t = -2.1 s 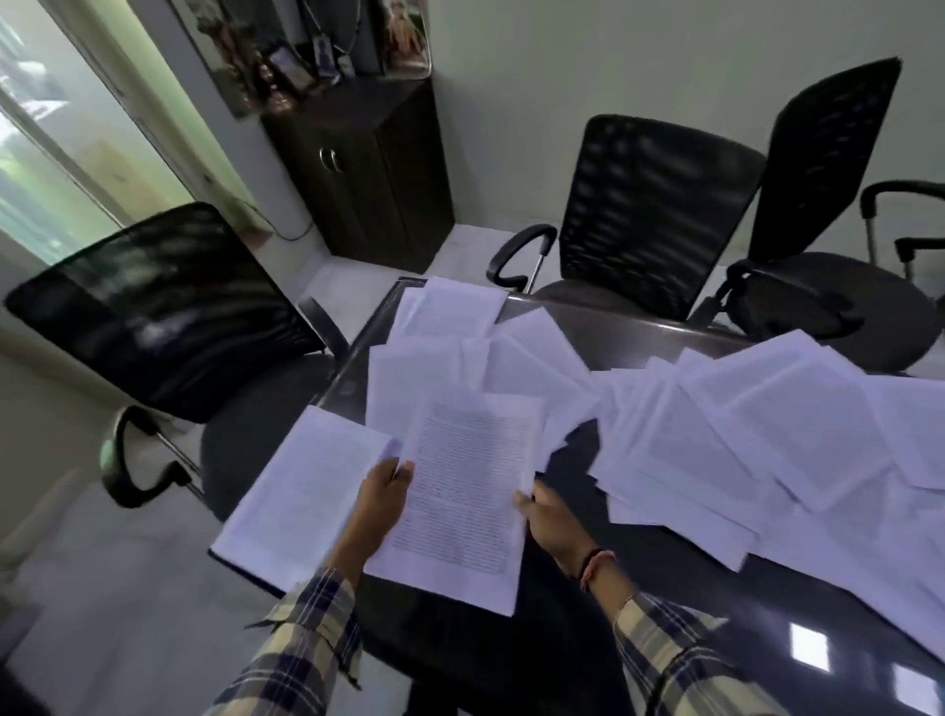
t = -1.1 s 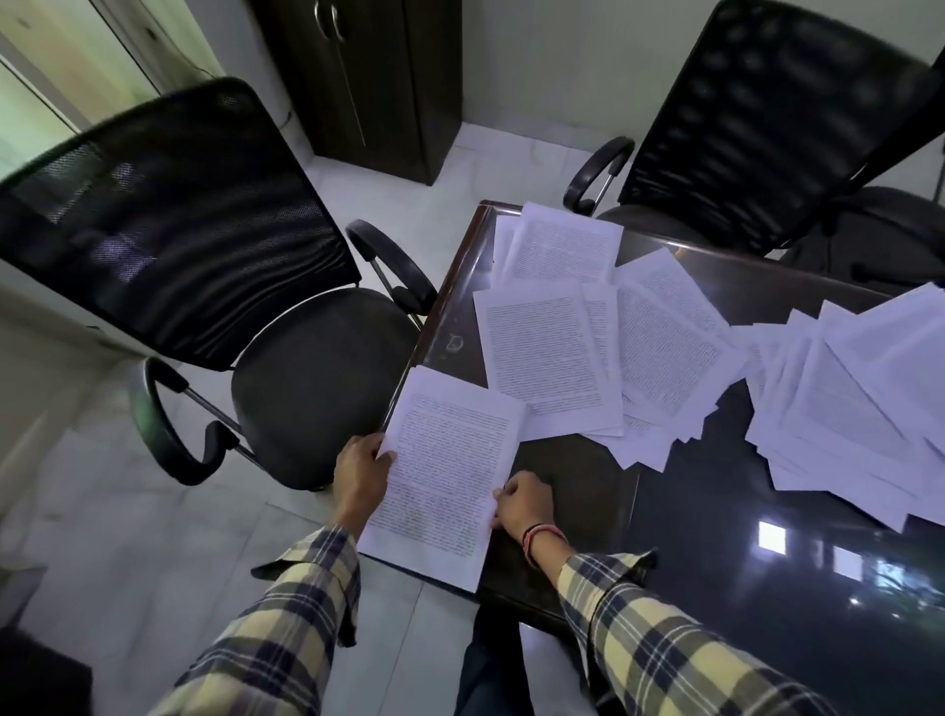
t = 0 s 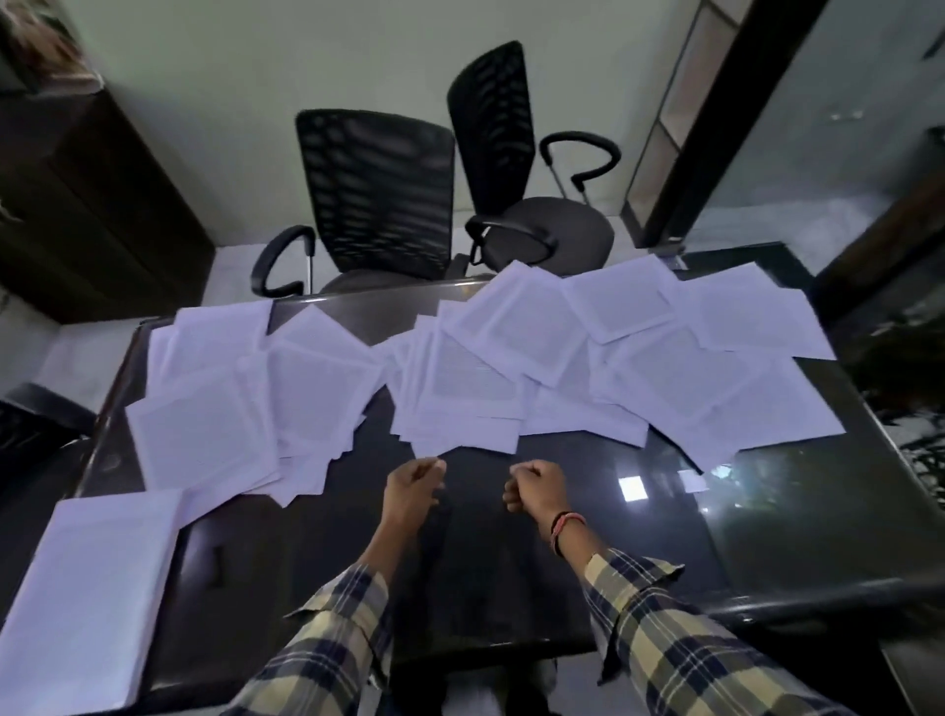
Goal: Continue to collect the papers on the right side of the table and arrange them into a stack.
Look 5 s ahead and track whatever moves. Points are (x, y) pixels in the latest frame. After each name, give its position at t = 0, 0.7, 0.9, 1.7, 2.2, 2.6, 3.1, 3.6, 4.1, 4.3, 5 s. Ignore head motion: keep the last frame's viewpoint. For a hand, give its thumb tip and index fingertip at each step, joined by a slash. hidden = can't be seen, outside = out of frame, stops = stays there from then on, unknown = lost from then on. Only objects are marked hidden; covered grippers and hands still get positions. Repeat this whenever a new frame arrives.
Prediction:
bunch of printed paper sheets: (694, 384) (694, 384) (694, 384) (695, 371) (704, 370) (703, 394) (707, 392) (699, 403) (695, 465) (696, 466) (637, 466)
left hand: (441, 468)/(443, 470) (571, 420)/(570, 428) (604, 383)/(580, 396) (637, 366)/(606, 357) (641, 358)/(611, 359) (657, 386)/(628, 388) (677, 368)/(639, 341) (680, 406)/(648, 389) (668, 401)/(621, 375) (666, 402)/(634, 401) (608, 466)/(599, 512)
right hand: (516, 475)/(509, 480) (714, 452)/(714, 456) (772, 429)/(771, 454) (745, 381)/(787, 397) (762, 418)/(767, 415) (765, 419)/(763, 412) (762, 387)/(774, 415) (726, 405)/(728, 401) (717, 463)/(708, 454) (717, 466)/(711, 454) (660, 439)/(655, 449)

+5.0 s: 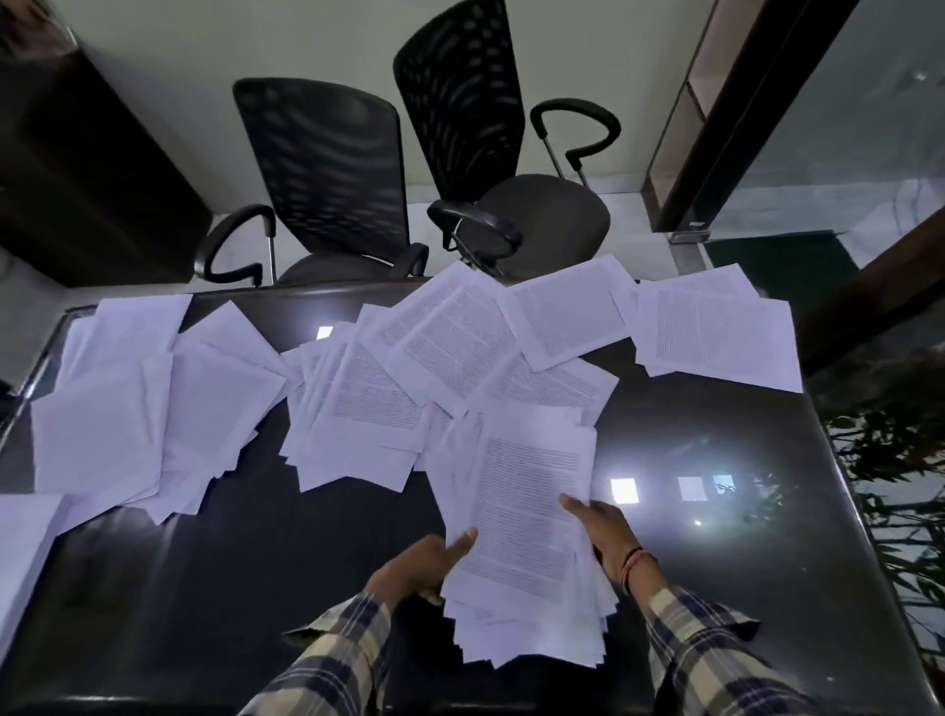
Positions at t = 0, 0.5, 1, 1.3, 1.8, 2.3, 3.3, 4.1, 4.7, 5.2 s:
bunch of printed paper sheets: (524, 528) (507, 442) (457, 446) (459, 466) (443, 460) (429, 474) (435, 479) (465, 486) (469, 495) (440, 494)
left hand: (480, 530)/(455, 585) (453, 474)/(438, 451) (418, 440)/(404, 428) (411, 439)/(402, 450) (400, 445)/(385, 457) (362, 409)/(367, 441) (402, 453)/(398, 466) (390, 484)/(376, 494) (441, 480)/(435, 468) (381, 475)/(394, 478)
right hand: (558, 498)/(559, 505) (551, 463)/(547, 438) (497, 441)/(497, 416) (501, 453)/(501, 430) (488, 452)/(485, 434) (492, 421)/(485, 441) (477, 441)/(486, 406) (517, 490)/(515, 481) (524, 491)/(509, 495) (497, 495)/(492, 472)

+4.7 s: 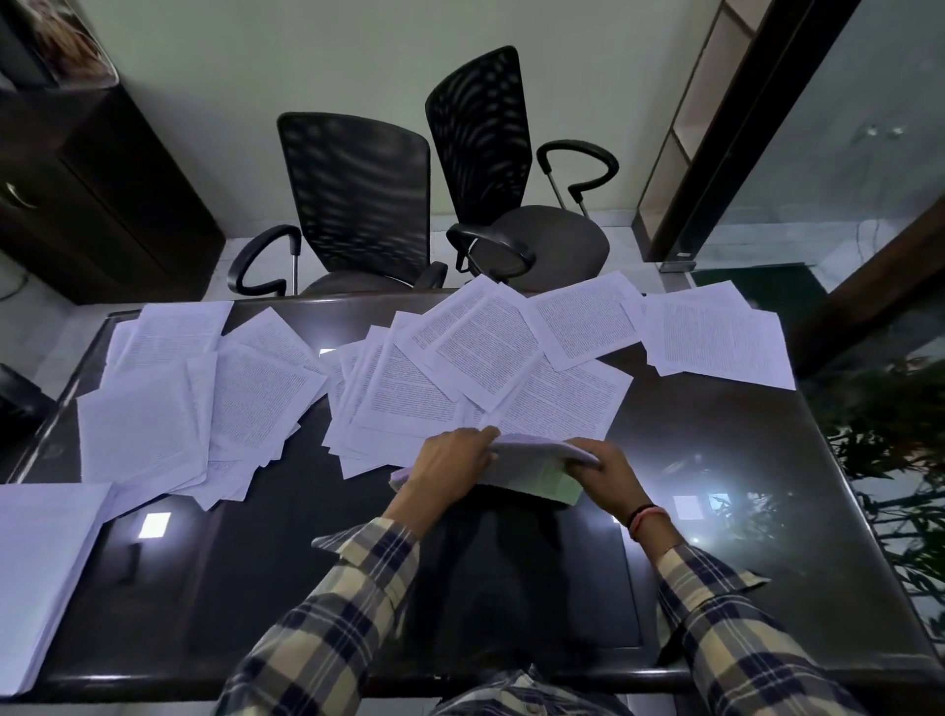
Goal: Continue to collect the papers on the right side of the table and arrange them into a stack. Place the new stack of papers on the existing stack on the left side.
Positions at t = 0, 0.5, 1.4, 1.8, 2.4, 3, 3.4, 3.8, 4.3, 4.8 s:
bunch of printed paper sheets: (520, 464) (502, 454) (49, 578) outside outside outside hidden hidden hidden hidden
bunch of printed paper sheets: (585, 320) (585, 320) (585, 320) (585, 320) (585, 320) (585, 320) (585, 320) (585, 320) (585, 320) (652, 372)
left hand: (493, 452)/(485, 442) (450, 438)/(459, 443) outside outside outside (374, 512)/(371, 518) (471, 468)/(471, 475) (524, 431)/(518, 439) (598, 375)/(585, 364) (596, 371)/(586, 349)
right hand: (566, 462)/(556, 462) (551, 456)/(542, 440) (118, 560)/(123, 559) (50, 578)/(57, 579) (81, 550)/(88, 566) (439, 510)/(432, 526) (556, 507)/(552, 512) (632, 466)/(629, 467) (726, 373)/(731, 380) (747, 350)/(791, 351)

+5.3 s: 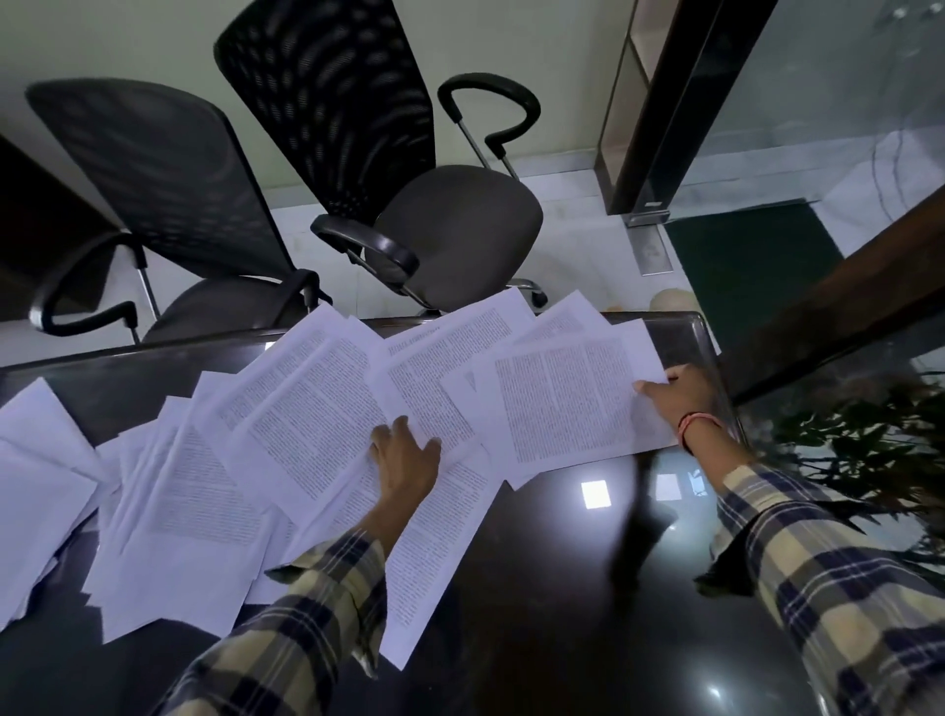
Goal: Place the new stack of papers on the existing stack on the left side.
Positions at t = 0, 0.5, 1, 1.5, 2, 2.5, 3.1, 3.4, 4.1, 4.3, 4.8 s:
bunch of printed paper sheets: (539, 399) (479, 388) (450, 438) (417, 507) (443, 497) (447, 483) (435, 478) (438, 484) (438, 485) (438, 509) (432, 509)
left hand: (436, 435)/(406, 419) (419, 417)/(381, 416) (390, 480)/(366, 478) (296, 591)/(255, 612) (283, 450)/(260, 421) (278, 408)/(245, 374) (270, 453)/(251, 423) (221, 475)/(221, 459) (292, 532)/(278, 480) (298, 498)/(272, 492) (282, 481)/(277, 489)
right hand: (632, 388)/(649, 395) (530, 360)/(566, 342) (467, 406)/(495, 390) (429, 468)/(437, 406) (400, 545)/(461, 555) (381, 496)/(442, 517) (379, 498)/(399, 481) (392, 528)/(415, 515) (418, 499)/(416, 514) (435, 482)/(403, 508) (409, 484)/(436, 497)

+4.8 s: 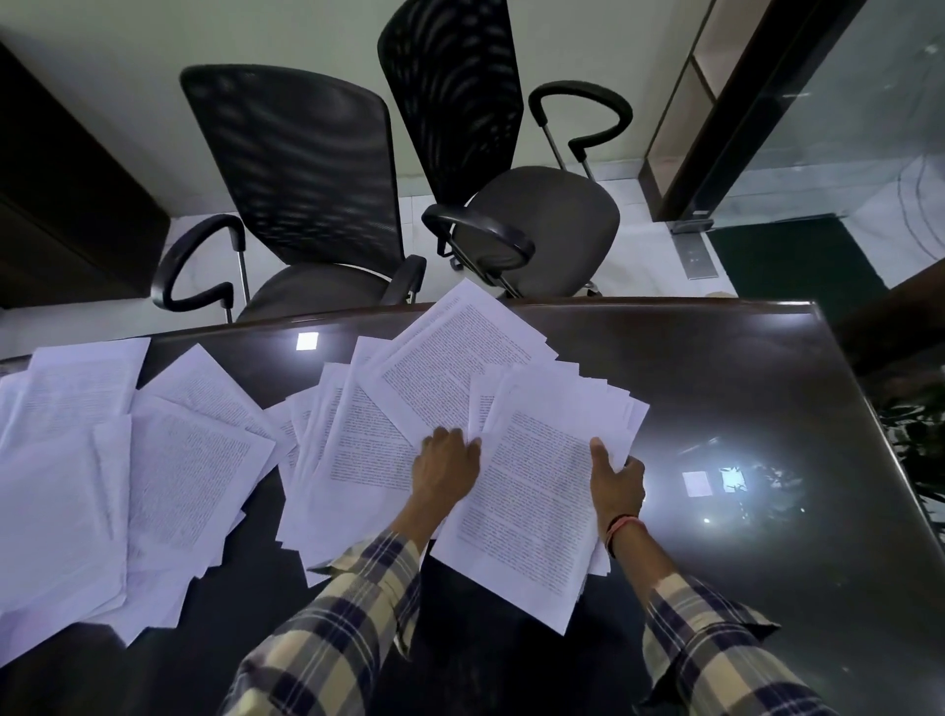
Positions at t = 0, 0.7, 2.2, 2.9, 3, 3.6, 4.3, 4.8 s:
bunch of printed paper sheets: (529, 487) (523, 480) (535, 464) (545, 485) (557, 477) (547, 470) (540, 614) (548, 593)
left hand: (474, 437)/(458, 448) (426, 395)/(399, 375) (481, 485)/(464, 448) (493, 502)/(456, 487) (500, 499)/(467, 492) (495, 516)/(464, 451) (502, 608)/(481, 573) (502, 591)/(479, 553)
right hand: (596, 441)/(609, 456) (547, 480)/(603, 473) (561, 455)/(565, 449) (573, 502)/(575, 482) (595, 495)/(595, 480) (592, 514)/(602, 479) (591, 599)/(609, 542) (608, 589)/(602, 540)

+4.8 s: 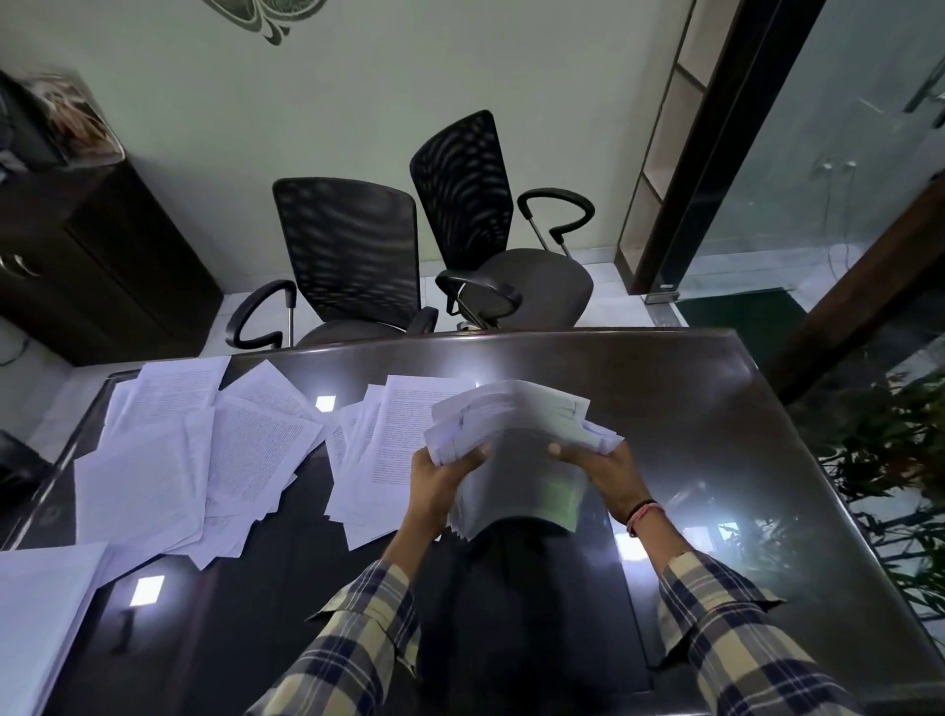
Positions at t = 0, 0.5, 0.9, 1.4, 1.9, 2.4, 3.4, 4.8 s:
bunch of printed paper sheets: (517, 458) (531, 456) (529, 468) (526, 471) (495, 465) (520, 462) (538, 466) (100, 615)
left hand: (487, 452)/(474, 442) (456, 394)/(456, 445) (471, 415)/(481, 437) (476, 419)/(476, 439) (464, 449)/(458, 461) (454, 452)/(446, 458) (511, 459)/(484, 460) outside/(33, 683)
right hand: (553, 449)/(550, 424) (597, 386)/(584, 418) (577, 408)/(567, 422) (566, 409)/(560, 430) (549, 428)/(555, 381) (568, 444)/(564, 430) (571, 435)/(568, 438) (167, 570)/(164, 558)

